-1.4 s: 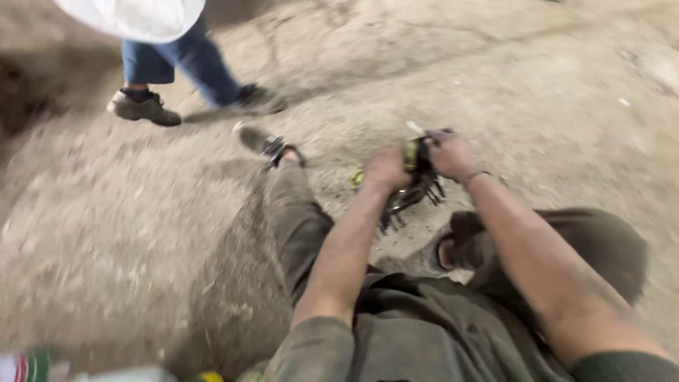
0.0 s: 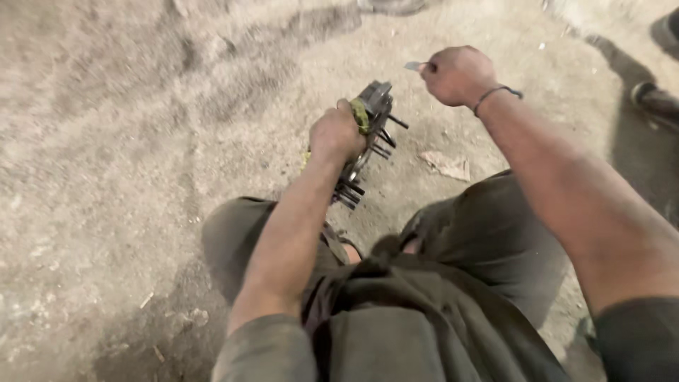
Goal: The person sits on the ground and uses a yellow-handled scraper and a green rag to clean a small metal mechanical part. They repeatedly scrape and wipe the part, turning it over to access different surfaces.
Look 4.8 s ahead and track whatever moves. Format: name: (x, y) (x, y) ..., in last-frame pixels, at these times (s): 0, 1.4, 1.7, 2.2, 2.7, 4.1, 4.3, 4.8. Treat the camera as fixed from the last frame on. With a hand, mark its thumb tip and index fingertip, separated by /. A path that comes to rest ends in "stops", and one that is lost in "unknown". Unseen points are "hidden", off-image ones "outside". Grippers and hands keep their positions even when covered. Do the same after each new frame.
metal engine part with studs: (363, 146) (378, 114) (375, 114) (376, 114) (377, 109) (375, 103) stops
yellow-handled scraper blade: (419, 67) (470, 115) (465, 117) (467, 118) (467, 115) (464, 112) (464, 123) (469, 119)
green rag: (360, 116) (363, 133) (364, 134) (362, 132) (362, 128) (365, 128) stops
left hand: (365, 131)/(344, 108) (381, 148)/(350, 113) stops
right hand: (421, 67)/(432, 74) (401, 95)/(412, 104) (394, 96)/(405, 106) (398, 94)/(410, 106) (399, 93)/(410, 108) (390, 103)/(402, 113) (399, 112)/(406, 121) (397, 113)/(404, 118)

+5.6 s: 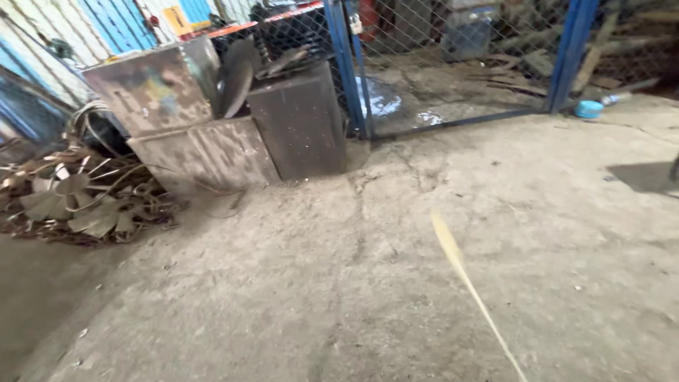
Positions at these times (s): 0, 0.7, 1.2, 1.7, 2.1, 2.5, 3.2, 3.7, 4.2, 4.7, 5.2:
metal engine part with studs: (514, 324) (507, 327) (496, 325) (494, 321) (489, 325) (483, 338) (493, 343) (493, 342) (495, 341) (499, 344) (497, 338)
green rag: (510, 357) (524, 369) (468, 347) (459, 334) (469, 326) (466, 313) (472, 299) (478, 298) (480, 300) (482, 300) (477, 299)
left hand: outside/(496, 342) outside/(507, 334) (492, 374)/(483, 321) (485, 346)/(477, 317) (479, 327)/(470, 313) (480, 314)/(465, 309) (480, 295)/(474, 290) (485, 294)/(477, 289) stops
right hand: (548, 343)/(552, 343) (558, 351)/(566, 356) (512, 334)/(513, 332) (489, 332)/(489, 330) (488, 341)/(482, 331) (488, 340)/(480, 331) (525, 334)/(535, 345) (529, 346)/(529, 339) (525, 352)/(523, 345) (531, 354)/(534, 360) (528, 362)/(527, 357)

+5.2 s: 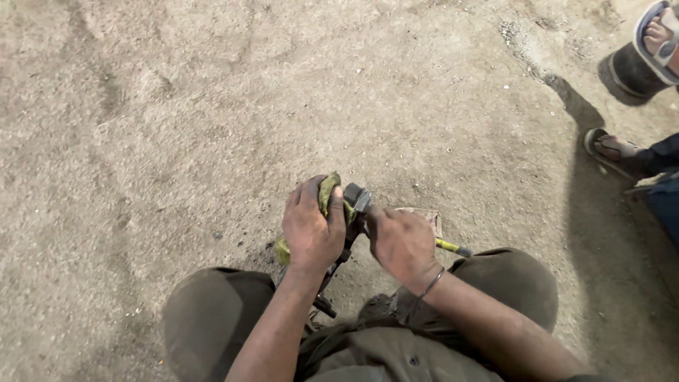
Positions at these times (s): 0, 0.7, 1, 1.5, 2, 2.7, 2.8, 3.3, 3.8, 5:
metal engine part with studs: (352, 228) (341, 213) (341, 212) (352, 231) (349, 240) stops
yellow-handled scraper blade: (445, 244) (425, 236) (418, 242) (432, 249) (437, 256) (438, 261) (440, 256) (444, 256) (442, 260) (435, 259)
green rag: (328, 193) (312, 193) (311, 192) (329, 195) (329, 195) (332, 198) stops
left hand: (337, 190)/(327, 179) (325, 190)/(312, 178) (323, 191)/(312, 178) (338, 194)/(329, 181) (340, 193)/(326, 182) (342, 196)/(327, 184) stops
right hand: (375, 234)/(373, 228) (358, 240)/(359, 225) (353, 237)/(352, 226) (368, 236)/(366, 227) (375, 235)/(369, 224) (372, 241)/(368, 231) (373, 241)/(367, 231) (379, 237)/(377, 232) (378, 240)/(373, 231) (371, 241)/(366, 235)

